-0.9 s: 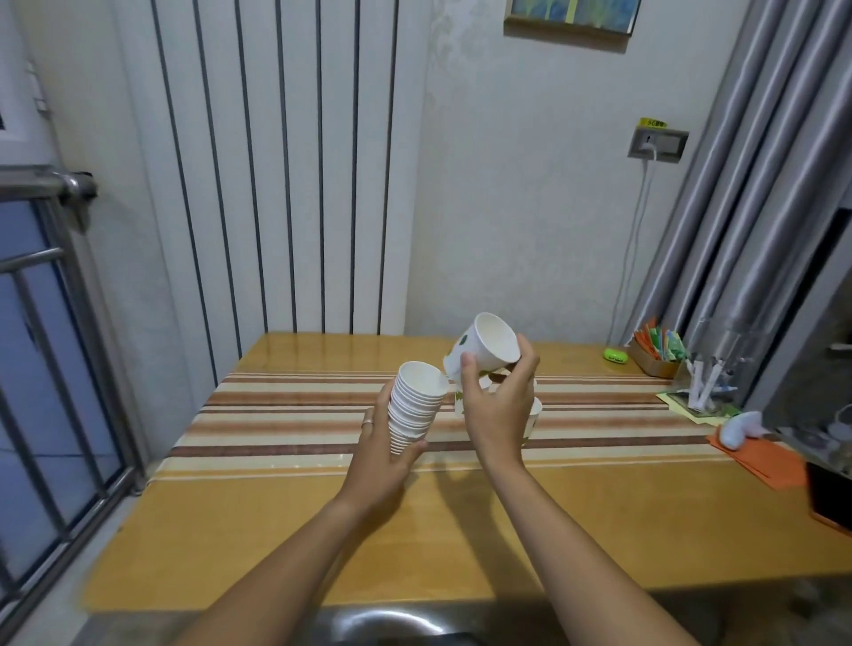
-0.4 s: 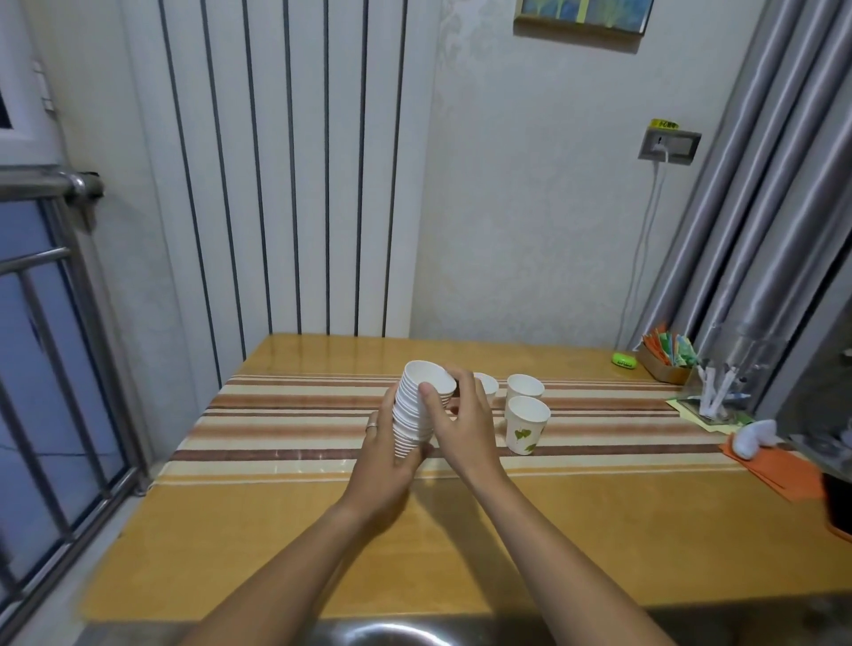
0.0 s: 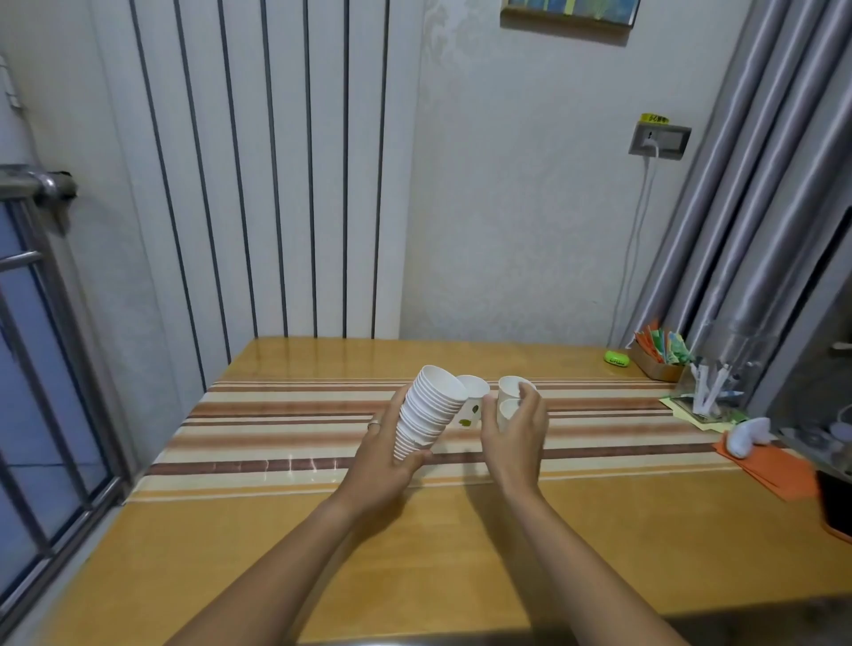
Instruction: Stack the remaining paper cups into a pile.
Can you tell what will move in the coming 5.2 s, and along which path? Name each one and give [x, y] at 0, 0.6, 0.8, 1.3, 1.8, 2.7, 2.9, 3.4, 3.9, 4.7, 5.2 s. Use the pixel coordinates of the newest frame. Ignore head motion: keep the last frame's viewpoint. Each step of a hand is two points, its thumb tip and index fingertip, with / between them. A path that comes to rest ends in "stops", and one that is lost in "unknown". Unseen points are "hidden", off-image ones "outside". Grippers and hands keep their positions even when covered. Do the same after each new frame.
stack of white paper cups: [426, 414] [414, 410] [410, 410] [406, 411] [402, 410] [409, 396] [412, 396] [411, 400] [403, 405] [403, 400] [413, 387]
white paper cup with green print: [442, 386] [428, 380] [423, 380] hidden hidden hidden hidden hidden hidden hidden hidden
white paper cup with green print: [513, 417] [507, 412] [484, 385] [455, 341] [412, 378] [419, 360] [423, 361] [422, 366] hidden hidden hidden
white paper cup with green print: [470, 400] [470, 400] [470, 400] [470, 400] [470, 400] [466, 392] [464, 396] [465, 332] [419, 343] [410, 362] [426, 348]
left hand: [434, 450]/[412, 383] [425, 444]/[404, 381] [423, 445]/[396, 382] [421, 445]/[394, 385] [415, 444]/[396, 382] [419, 426]/[396, 374] [421, 428]/[395, 373] [424, 433]/[394, 374] [420, 438]/[390, 377] [415, 435]/[390, 379] [421, 422]/[400, 372]
right hand: [490, 397]/[515, 389] [493, 414]/[528, 402] [471, 387]/[504, 373] [451, 343]/[482, 320] [415, 372]/[421, 364] [456, 406]/[466, 397] [453, 405]/[464, 411] [472, 330]/[495, 325] [416, 350]/[439, 323] [450, 363]/[446, 355] [504, 404]/[514, 394]

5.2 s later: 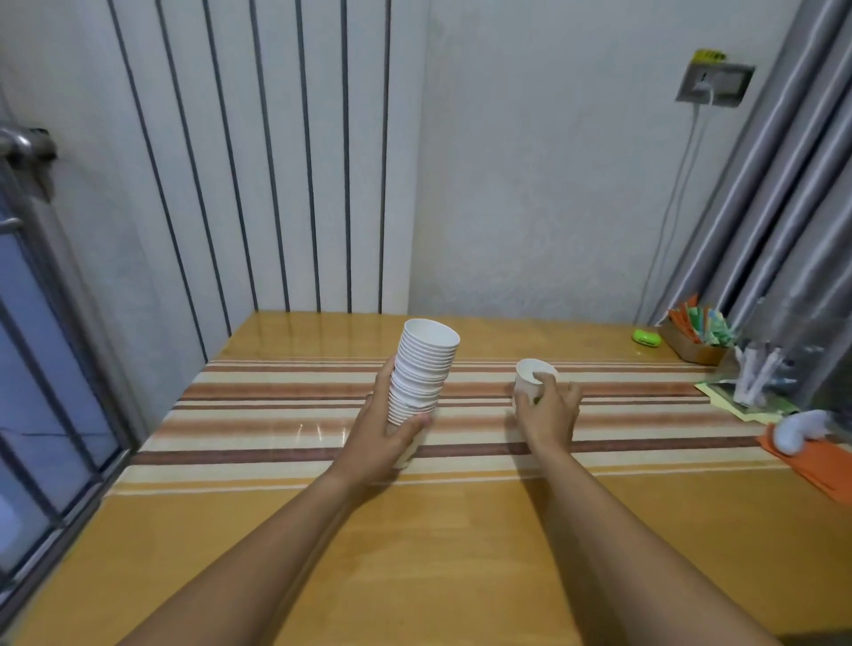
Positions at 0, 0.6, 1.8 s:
stack of white paper cups: [419, 374] [422, 377] [394, 395]
white paper cup with green print: [532, 382] [495, 316] [394, 360]
left hand: [428, 414]/[405, 357] [433, 417]/[406, 357] [416, 445]/[395, 386]
right hand: [521, 391]/[533, 380] [490, 316]/[526, 301] [384, 365]/[411, 329]

